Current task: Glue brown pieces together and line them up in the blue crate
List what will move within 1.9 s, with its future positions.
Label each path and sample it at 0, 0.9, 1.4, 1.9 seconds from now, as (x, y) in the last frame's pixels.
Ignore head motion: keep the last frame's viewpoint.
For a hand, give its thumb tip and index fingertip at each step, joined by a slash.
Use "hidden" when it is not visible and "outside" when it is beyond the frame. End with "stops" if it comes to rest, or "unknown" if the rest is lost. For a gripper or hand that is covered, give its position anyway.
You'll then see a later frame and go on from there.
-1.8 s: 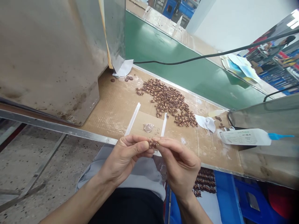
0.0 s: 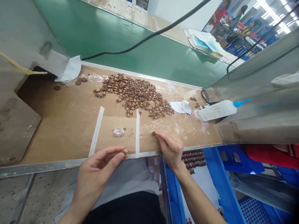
small brown glued figure: (154, 133) (189, 161) (198, 169) (197, 171)
right hand: (160, 138)/(155, 135) (206, 169)/(203, 166) (197, 168)/(199, 167) (198, 167)/(199, 169)

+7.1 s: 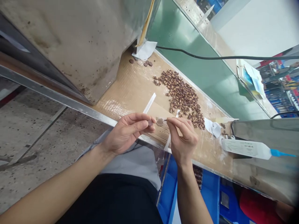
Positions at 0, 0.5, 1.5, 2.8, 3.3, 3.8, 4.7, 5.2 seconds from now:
brown oval shell piece: (150, 123) (150, 122) (151, 122) (169, 137) (167, 137) (168, 137) (174, 139) (175, 139)
small brown legged body piece: (165, 120) (165, 121) (166, 117) (178, 137) (174, 137) (174, 137) (177, 140) (178, 140)
left hand: (150, 124)/(151, 119) (150, 124)/(152, 119) (151, 123)/(152, 117) (170, 135)/(167, 133) (169, 136)/(166, 134) (169, 135)/(166, 134) (177, 138)/(170, 136) (178, 137)/(170, 137)
right hand: (171, 121)/(167, 120) (171, 122)/(166, 120) (172, 119)/(166, 117) (181, 139)/(182, 135) (177, 139)/(180, 135) (176, 140)/(178, 136) (178, 142)/(182, 141) (179, 143)/(184, 141)

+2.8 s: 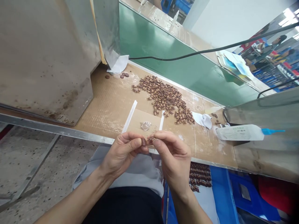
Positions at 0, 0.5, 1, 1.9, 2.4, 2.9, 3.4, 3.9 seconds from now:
brown oval shell piece: (144, 142) (142, 142) (141, 142) (145, 143) (148, 143) (181, 134) (178, 134) (186, 151)
small brown legged body piece: (151, 140) (147, 141) (147, 142) (148, 143) (150, 143) (181, 134) (178, 134) (187, 152)
left hand: (143, 140)/(143, 139) (142, 141)/(142, 139) (141, 141)/(141, 139) (146, 142)/(143, 141) (148, 140)/(145, 141) (142, 137)/(144, 137) (143, 139)/(144, 137) (172, 164)/(173, 160)
right hand: (155, 141)/(154, 137) (151, 142)/(151, 138) (150, 143)/(150, 139) (152, 145)/(150, 143) (154, 146)/(152, 143) (186, 137)/(182, 134) (183, 137)/(179, 134) (189, 158)/(195, 154)

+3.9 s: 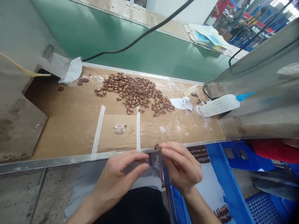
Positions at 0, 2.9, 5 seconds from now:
brown oval shell piece: (157, 147) (210, 173) hidden
small brown legged body piece: (158, 147) (210, 173) hidden
left hand: (147, 164)/(149, 159) (148, 174)/(148, 170) unknown
right hand: (164, 152)/(163, 150) (216, 164)/(214, 166) (153, 128)/(155, 124)

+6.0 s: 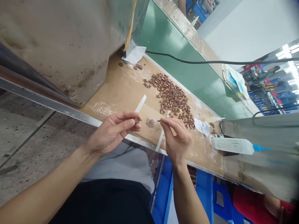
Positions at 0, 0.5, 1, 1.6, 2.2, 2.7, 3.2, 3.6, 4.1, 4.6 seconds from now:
brown oval shell piece: (136, 121) (136, 120) (135, 121) (135, 120) (135, 120) (136, 121) (136, 121) (143, 124) (150, 133) (152, 133)
small brown legged body piece: (159, 121) (153, 121) (153, 121) (153, 121) (155, 118) (154, 120) (154, 120) (172, 121) (163, 131) (159, 133)
left hand: (136, 121)/(138, 115) (135, 122)/(137, 116) (135, 122)/(137, 116) (135, 121)/(138, 116) (135, 121)/(137, 116) (136, 122)/(138, 116) (136, 122)/(138, 117) (142, 125)/(144, 121) (150, 130)/(150, 129) (152, 132)/(151, 130)
right hand: (165, 122)/(161, 121) (160, 122)/(154, 121) (160, 123)/(154, 121) (159, 123)/(154, 122) (160, 120)/(155, 119) (161, 122)/(155, 120) (160, 123)/(156, 121) (176, 125)/(175, 122) (167, 133)/(168, 130) (162, 134)/(163, 130)

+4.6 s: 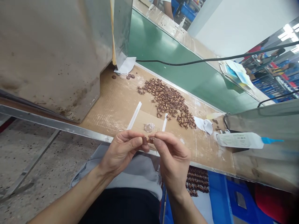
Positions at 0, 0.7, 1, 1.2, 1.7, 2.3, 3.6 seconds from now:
brown oval shell piece: (145, 141) (145, 141) (145, 141) (145, 141) (146, 141) (162, 140) (183, 167)
small brown legged body piece: (151, 139) (150, 140) (148, 140) (149, 141) (149, 141) (163, 140) (185, 168)
left hand: (145, 139)/(144, 137) (144, 140)/(144, 138) (145, 141)/(144, 138) (145, 140)/(144, 137) (148, 139)/(145, 137) (149, 137)/(150, 132) (180, 177)/(183, 172)
right hand: (155, 140)/(155, 137) (154, 141)/(153, 138) (153, 142)/(152, 140) (153, 142)/(152, 140) (154, 144)/(152, 143) (171, 142)/(170, 139) (189, 172)/(195, 172)

